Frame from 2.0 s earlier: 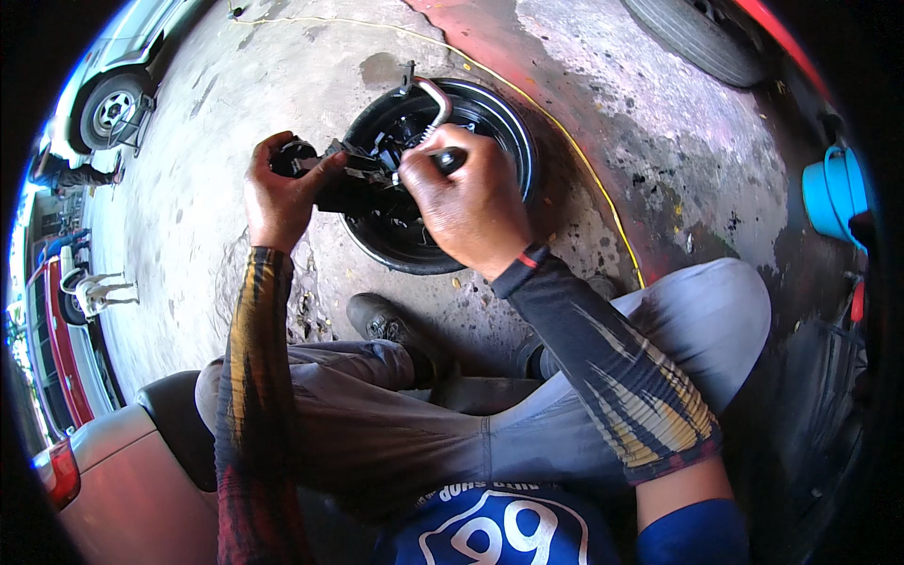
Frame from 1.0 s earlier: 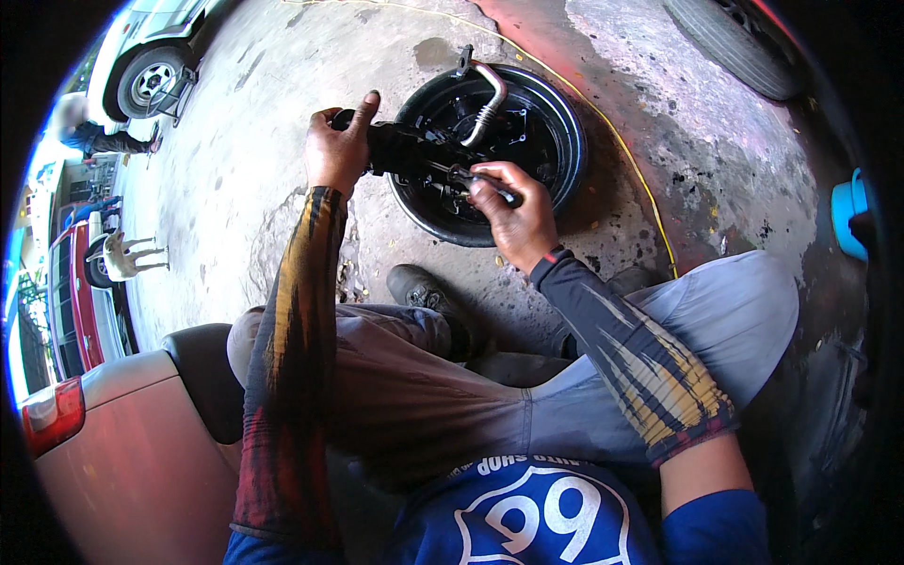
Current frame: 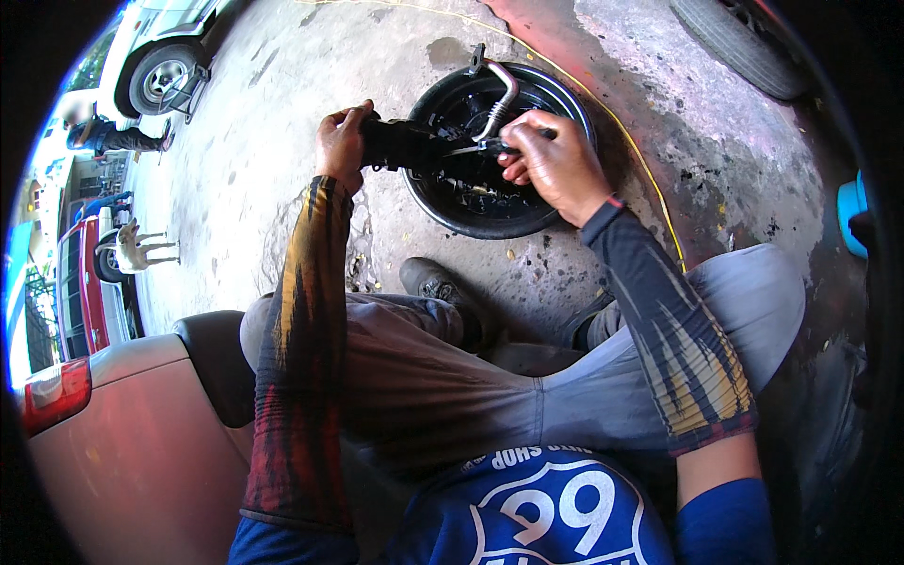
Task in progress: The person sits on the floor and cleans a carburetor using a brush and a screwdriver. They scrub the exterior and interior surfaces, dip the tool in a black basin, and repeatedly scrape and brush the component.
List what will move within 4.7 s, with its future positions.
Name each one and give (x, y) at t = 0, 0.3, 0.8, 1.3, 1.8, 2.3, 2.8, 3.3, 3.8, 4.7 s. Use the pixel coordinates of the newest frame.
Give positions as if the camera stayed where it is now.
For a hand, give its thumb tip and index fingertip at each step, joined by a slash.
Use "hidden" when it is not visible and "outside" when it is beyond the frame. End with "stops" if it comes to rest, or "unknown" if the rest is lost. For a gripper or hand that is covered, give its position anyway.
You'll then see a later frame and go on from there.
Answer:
black greasy carburetor body: (407, 145) (415, 140) (474, 118) (514, 113) (496, 122) (505, 122) (457, 118) (463, 133) (461, 149) (441, 132)
black-handled screwdriver: (494, 144) (490, 162) (524, 125) (534, 119) (528, 116) (530, 132) (519, 139) (592, 134) (616, 161) (580, 255)
left hand: (366, 100)/(372, 114) (380, 91)/(376, 104) (453, 54)/(430, 61) (495, 42)/(443, 45) (474, 49)/(442, 54) (478, 64)/(448, 66) (429, 71)/(425, 73) (441, 111)/(411, 80) (461, 123)/(420, 91) (421, 93)/(389, 101)
right hand: (498, 132)/(495, 144) (481, 153)/(489, 154) (509, 137)/(515, 128) (533, 109)/(531, 117) (538, 98)/(536, 108) (515, 134)/(521, 137) (519, 146)/(515, 134) (629, 116)/(619, 123) (642, 148)/(640, 154) (583, 163)/(586, 155)

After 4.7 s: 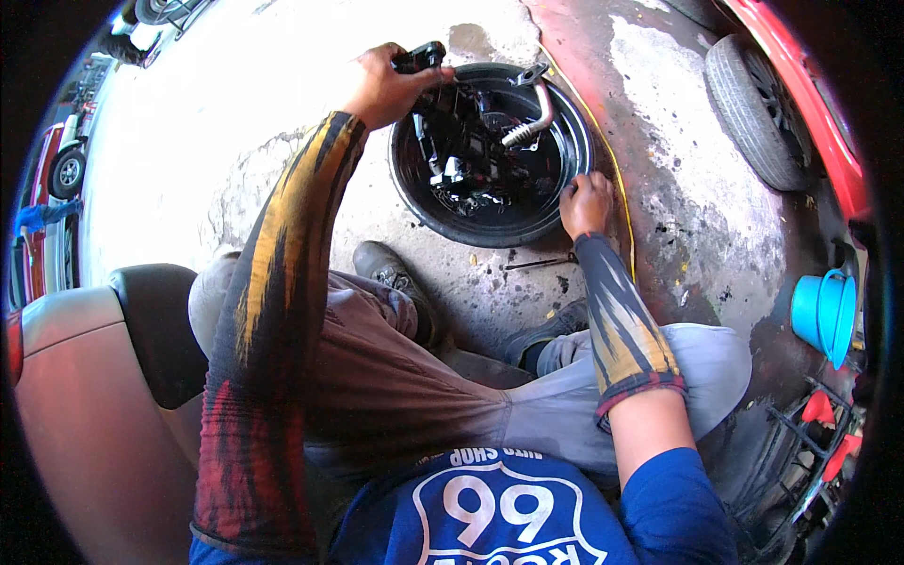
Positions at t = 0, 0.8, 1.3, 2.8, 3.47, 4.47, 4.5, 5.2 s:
black greasy carburetor body: (452, 124) (460, 116) (470, 117) (501, 115) (484, 115) (456, 116) (456, 116) (409, 119)
yellow-handled paintbrush: hidden hidden hidden (565, 174) (560, 155) (565, 147) (559, 148) (458, 159)
left hand: (449, 78)/(409, 74) (460, 61)/(417, 53) (480, 58)/(432, 39) (498, 41)/(466, 39) (473, 45)/(448, 50) (409, 50)/(424, 43) (406, 52)/(417, 47) (375, 69)/(371, 78)
right hand: (570, 191)/(575, 183) (544, 187)/(538, 171) (542, 172)/(552, 173) (541, 181)/(541, 173) (540, 158)/(537, 149) (574, 148)/(569, 146) (566, 149)/(560, 145) (471, 167)/(468, 152)

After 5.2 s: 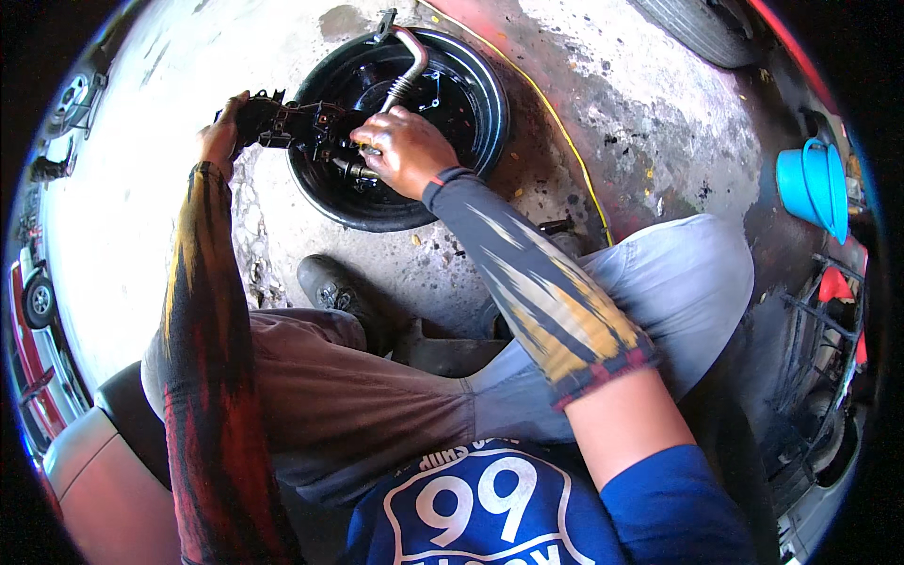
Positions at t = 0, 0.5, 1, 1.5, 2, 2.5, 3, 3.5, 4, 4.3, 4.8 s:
black greasy carburetor body: (299, 127) (288, 132) (291, 127) (300, 128) (308, 109) (316, 100) (314, 103) (299, 116) (320, 98) (323, 99) (346, 94)
black-handled screwdriver: (548, 227) (548, 227) (548, 227) (548, 227) (548, 227) (548, 227) (548, 227) (548, 227) (509, 239) (496, 208) (525, 104)
yellow-handled paintbrush: (363, 145) (366, 121) (396, 108) (452, 132) (430, 88) (414, 107) (401, 125) (475, 127) stops
left hand: (245, 97)/(248, 105) (227, 103)/(239, 107) (237, 101)/(240, 116) (237, 102)/(234, 128) (261, 76)/(254, 102) (284, 66)/(251, 89) (291, 52)/(237, 77) (280, 81)/(220, 82) (302, 44)/(247, 36) (303, 40)/(252, 38) (330, 28)/(273, 20)
right hand: (364, 153)/(356, 139) (353, 131)/(353, 124) (394, 97)/(399, 97) (456, 132)/(450, 123) (440, 79)/(445, 81) (393, 156)/(383, 144) (403, 127)/(410, 126) (473, 120)/(480, 118) (538, 224)/(537, 215) (527, 197)/(517, 188) (553, 104)/(556, 81)

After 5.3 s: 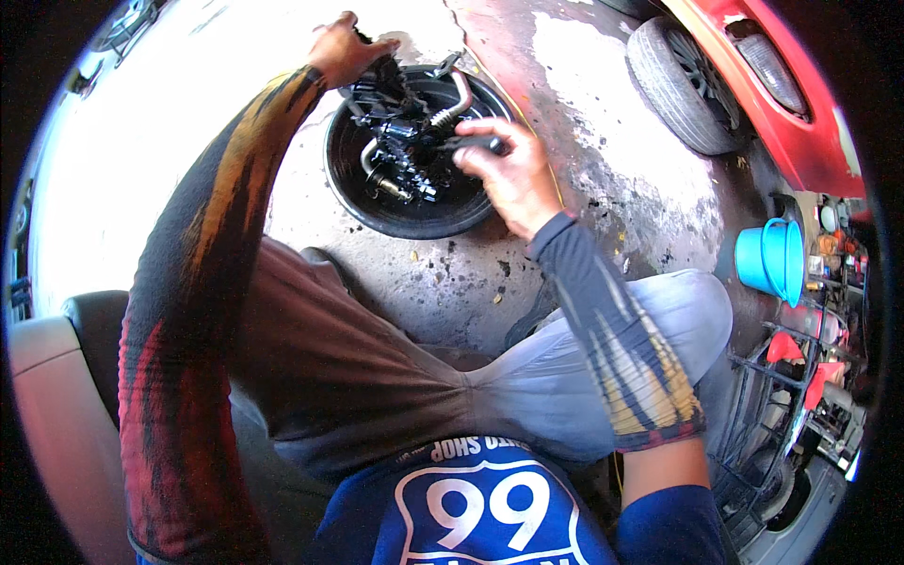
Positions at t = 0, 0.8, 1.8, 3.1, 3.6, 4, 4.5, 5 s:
black greasy carburetor body: (393, 110) (390, 115) (398, 114) (398, 107) (416, 106) (415, 103) (415, 102) (427, 107)
black-handled screwdriver: (463, 143) (444, 179) (464, 183) (455, 175) (465, 149) (466, 163) (472, 148) (473, 130)
left hand: (391, 49)/(352, 31) (392, 55)/(357, 30) (389, 54)/(363, 51) (394, 50)/(365, 51) (422, 50)/(389, 50) (419, 48)/(383, 45) (418, 50)/(386, 47) (439, 52)/(405, 42)
right hand: (459, 159)/(462, 136) (433, 187)/(443, 176) (436, 186)/(442, 173) (436, 180)/(442, 167) (457, 163)/(469, 156) (452, 175)/(466, 170) (449, 167)/(464, 164) (460, 149)/(474, 146)

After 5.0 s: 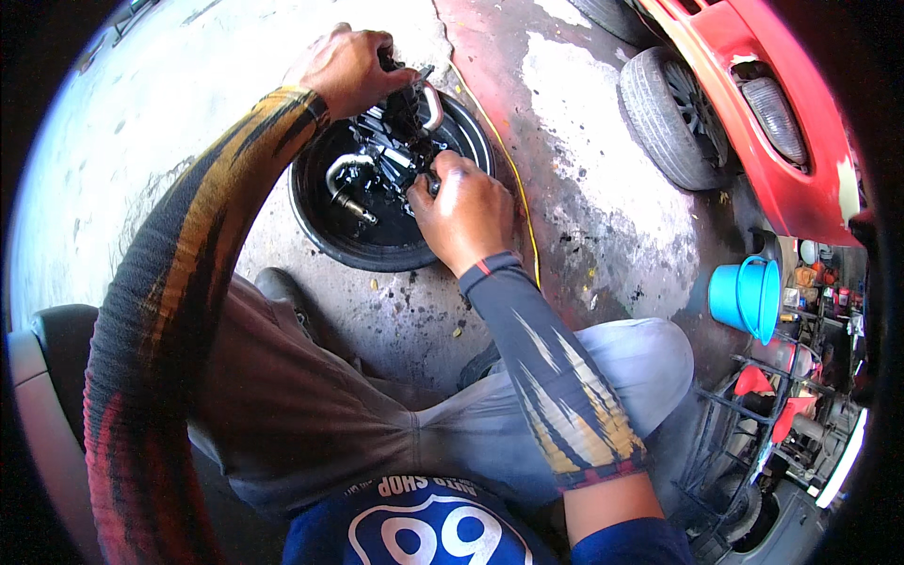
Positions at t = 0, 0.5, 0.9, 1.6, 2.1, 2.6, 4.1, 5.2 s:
black greasy carburetor body: (395, 134) (394, 133) (400, 141) (376, 138) (378, 140) (368, 139) (413, 144) (403, 145)
black-handled screwdriver: (429, 181) (453, 170) (435, 175) (443, 205) (449, 193) (433, 199) (436, 195) (436, 187)
left hand: (414, 75)/(381, 60) (402, 71)/(375, 63) (420, 74)/(391, 69) (366, 75)/(326, 88) (343, 99)/(303, 98) (343, 115)/(315, 107) (452, 107)/(446, 75) (435, 97)/(426, 64)
right hand: (424, 184)/(440, 181) (452, 181)/(464, 163) (428, 183)/(444, 169) (437, 213)/(449, 201) (443, 201)/(457, 178) (426, 211)/(436, 187) (442, 207)/(435, 185) (434, 197)/(441, 175)

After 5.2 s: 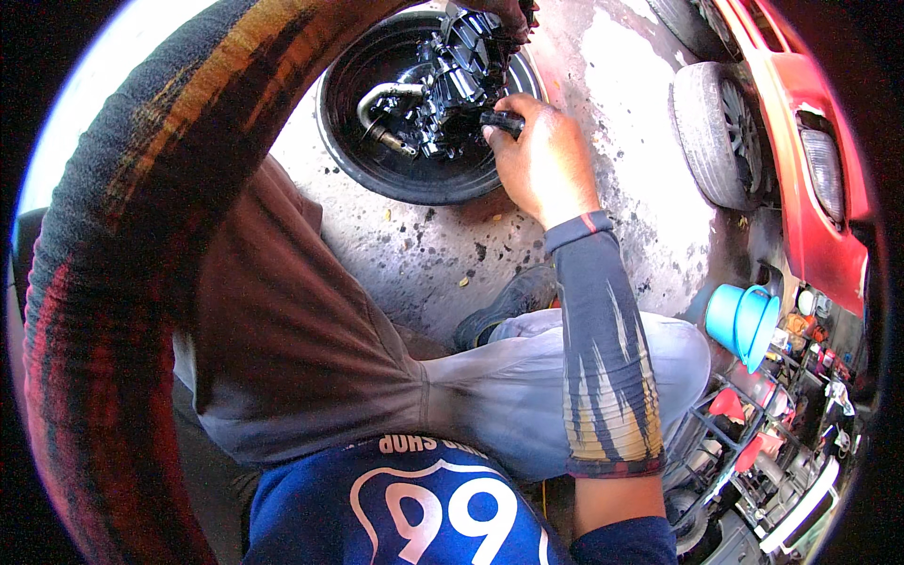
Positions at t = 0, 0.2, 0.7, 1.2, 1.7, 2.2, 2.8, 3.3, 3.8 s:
black-handled screwdriver: (494, 120) (489, 124) (490, 119) (488, 119) (524, 110) (485, 124) (512, 110) (511, 114) (508, 119)
left hand: (514, 31)/outside (514, 31)/outside (515, 33)/outside (511, 37)/outside (504, 30)/outside (505, 26)/outside (507, 33)/outside stops
right hand: (491, 129)/(502, 110) (489, 131)/(500, 113) (484, 130)/(494, 108) (482, 128)/(491, 107) (500, 110)/(516, 101) (471, 125)/(490, 105) (491, 113)/(509, 101) stops

